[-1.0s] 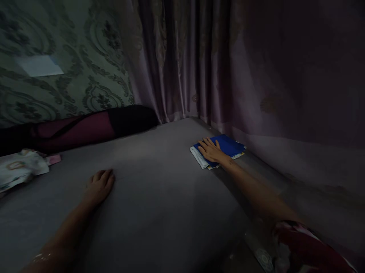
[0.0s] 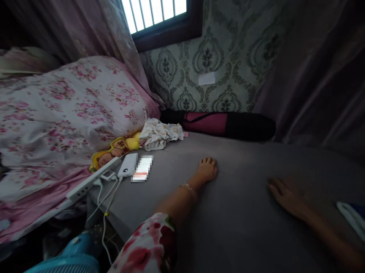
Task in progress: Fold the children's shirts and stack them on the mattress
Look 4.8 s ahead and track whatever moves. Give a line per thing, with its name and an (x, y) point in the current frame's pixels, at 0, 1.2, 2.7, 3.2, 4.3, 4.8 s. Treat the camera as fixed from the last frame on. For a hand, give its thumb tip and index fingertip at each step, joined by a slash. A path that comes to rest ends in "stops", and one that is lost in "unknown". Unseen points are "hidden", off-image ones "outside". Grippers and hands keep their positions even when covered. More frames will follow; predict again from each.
white lion-print children's shirt: (159, 133) (165, 131) (216, 164) (246, 181) (225, 184) (235, 167)
left hand: (217, 166)/(216, 161) (168, 121)/(168, 126) (215, 186)/(214, 170) (210, 166)/(208, 165) (208, 175)/(207, 176) (211, 145)/(210, 146)
right hand: (272, 185)/(271, 180) (218, 180)/(219, 172) (255, 164)/(252, 158) (287, 180)/(281, 180) (248, 183)/(243, 179) (273, 161)/(275, 163)

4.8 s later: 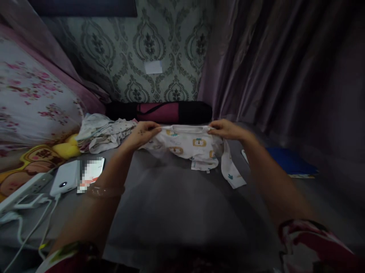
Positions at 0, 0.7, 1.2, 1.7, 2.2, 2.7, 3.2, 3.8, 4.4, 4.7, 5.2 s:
white lion-print children's shirt: (186, 144) (188, 118) (183, 118) (187, 128) (184, 127) (184, 146) (180, 183) (179, 170) (178, 161) (178, 160) (179, 156)
left hand: (162, 129)/(162, 131) (156, 94)/(156, 95) (155, 93)/(156, 94) (157, 99)/(157, 101) (151, 101)/(151, 99) (125, 105)/(124, 94) (160, 146)/(159, 147) (161, 141)/(160, 143) (162, 136)/(161, 137) (173, 139)/(173, 138) (174, 143)/(176, 139)
right hand: (206, 132)/(208, 133) (211, 94)/(210, 96) (211, 96)/(210, 99) (209, 104)/(208, 105) (211, 102)/(210, 104) (235, 102)/(231, 101) (197, 145)/(198, 147) (193, 143)/(195, 143) (190, 136)/(192, 136) (184, 135)/(184, 136) (204, 140)/(204, 139)

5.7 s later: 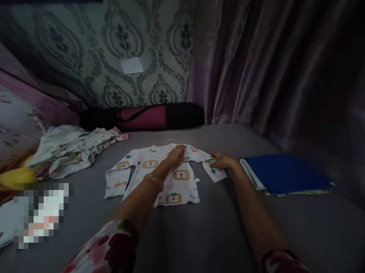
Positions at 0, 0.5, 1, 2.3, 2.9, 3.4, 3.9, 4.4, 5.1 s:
left hand: (183, 152)/(187, 149) (188, 153)/(187, 148) (187, 154)/(187, 148) (187, 155)/(186, 147) (188, 155)/(186, 148) (178, 165)/(178, 154) (144, 187)/(147, 182) (197, 210)/(198, 202) (196, 196)/(197, 199)
right hand: (212, 167)/(208, 161) (230, 156)/(225, 151) (225, 147)/(226, 147) (187, 152)/(189, 147) (218, 153)/(221, 148) (219, 151)/(220, 147) (174, 167)/(177, 157) (196, 161)/(193, 159) (198, 154)/(194, 154)

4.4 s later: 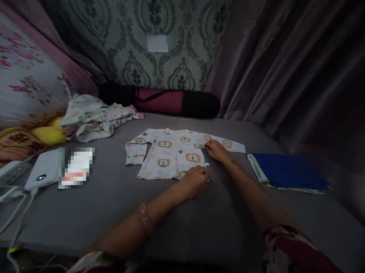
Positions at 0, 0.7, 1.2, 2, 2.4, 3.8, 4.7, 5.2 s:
left hand: (208, 186)/(208, 181) (208, 176)/(207, 179) (198, 169)/(197, 162) (144, 153)/(141, 149) unknown
right hand: (207, 149)/(204, 147) (210, 142)/(206, 142) (196, 147)/(194, 140) (177, 155)/(179, 146) (148, 181)/(141, 182) (151, 133)/(149, 131) (157, 134)/(157, 130) (157, 137)/(160, 131)

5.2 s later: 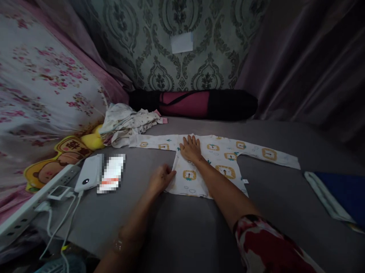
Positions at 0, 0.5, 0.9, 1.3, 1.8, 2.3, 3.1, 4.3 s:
left hand: (174, 172)/(170, 176) (173, 175)/(168, 175) (170, 172)/(164, 179) (169, 152)/(172, 150) (170, 148)/(171, 148) (168, 146)/(170, 143) (190, 155)/(186, 149) (195, 147)/(191, 144)
right hand: (181, 145)/(184, 138) (181, 147)/(183, 141) (176, 170)/(180, 159) (160, 191)/(163, 186) (166, 184)/(166, 185) (166, 184)/(167, 190) (214, 157)/(220, 150) (210, 151)/(213, 143)

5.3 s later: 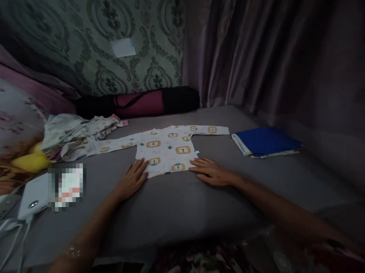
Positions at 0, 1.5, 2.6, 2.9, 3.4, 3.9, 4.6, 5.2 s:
left hand: (147, 174)/(148, 162) (176, 128)/(176, 129) (159, 129)/(156, 128) (156, 132)/(154, 129) (157, 133)/(156, 128) (158, 138)/(156, 129) (153, 138)/(151, 130) (149, 138)/(147, 132)
right hand: (198, 176)/(188, 170) (210, 115)/(210, 115) unknown

